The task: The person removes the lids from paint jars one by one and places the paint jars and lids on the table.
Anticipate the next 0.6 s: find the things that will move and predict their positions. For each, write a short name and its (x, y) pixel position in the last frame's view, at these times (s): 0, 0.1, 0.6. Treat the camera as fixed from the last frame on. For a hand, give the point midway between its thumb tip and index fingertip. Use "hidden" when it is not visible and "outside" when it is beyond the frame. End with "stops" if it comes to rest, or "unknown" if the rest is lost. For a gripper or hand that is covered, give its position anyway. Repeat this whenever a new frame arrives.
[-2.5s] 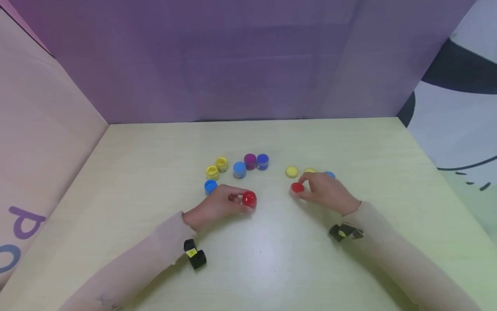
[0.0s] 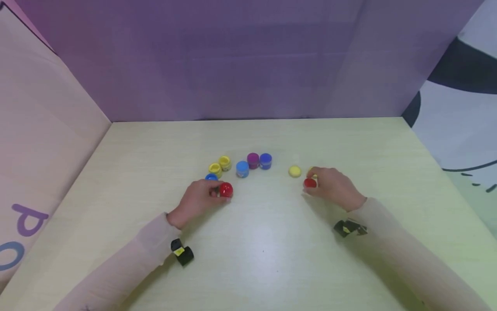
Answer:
right hand: (308, 186) (307, 187) (290, 177)

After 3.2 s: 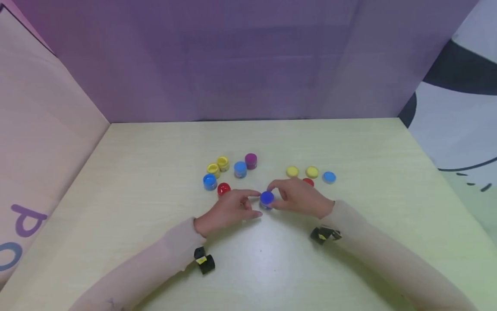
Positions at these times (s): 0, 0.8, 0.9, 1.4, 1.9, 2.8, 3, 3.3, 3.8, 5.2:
left hand: (263, 204) (271, 202) stops

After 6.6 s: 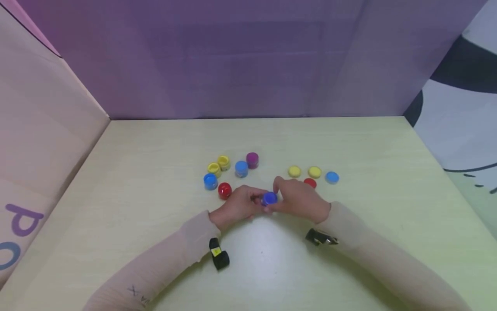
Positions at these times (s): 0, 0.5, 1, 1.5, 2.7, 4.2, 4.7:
dark blue paint jar: (268, 202) (268, 203) (268, 203) (268, 202) (268, 203) (236, 209) (221, 209)
dark blue lid: (270, 198) (270, 198) (270, 197) (270, 197) (272, 193) (318, 187) (324, 185)
left hand: (274, 202) (275, 203) (273, 201) (274, 202) (275, 203) (241, 211) (226, 211)
right hand: (271, 202) (270, 200) (268, 202) (272, 200) (274, 195) (319, 189) (326, 188)

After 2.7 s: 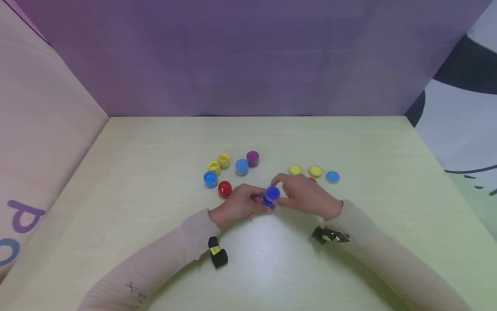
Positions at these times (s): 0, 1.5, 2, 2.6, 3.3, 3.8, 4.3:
dark blue paint jar: (268, 202) (236, 208) (221, 207) (208, 198) stops
dark blue lid: (273, 193) (319, 186) (324, 185) (325, 187) hidden hidden hidden
left hand: (275, 202) (241, 210) (226, 209) (212, 200) stops
right hand: (274, 194) (320, 189) (326, 188) (327, 189) (290, 181) (271, 172) (265, 162)

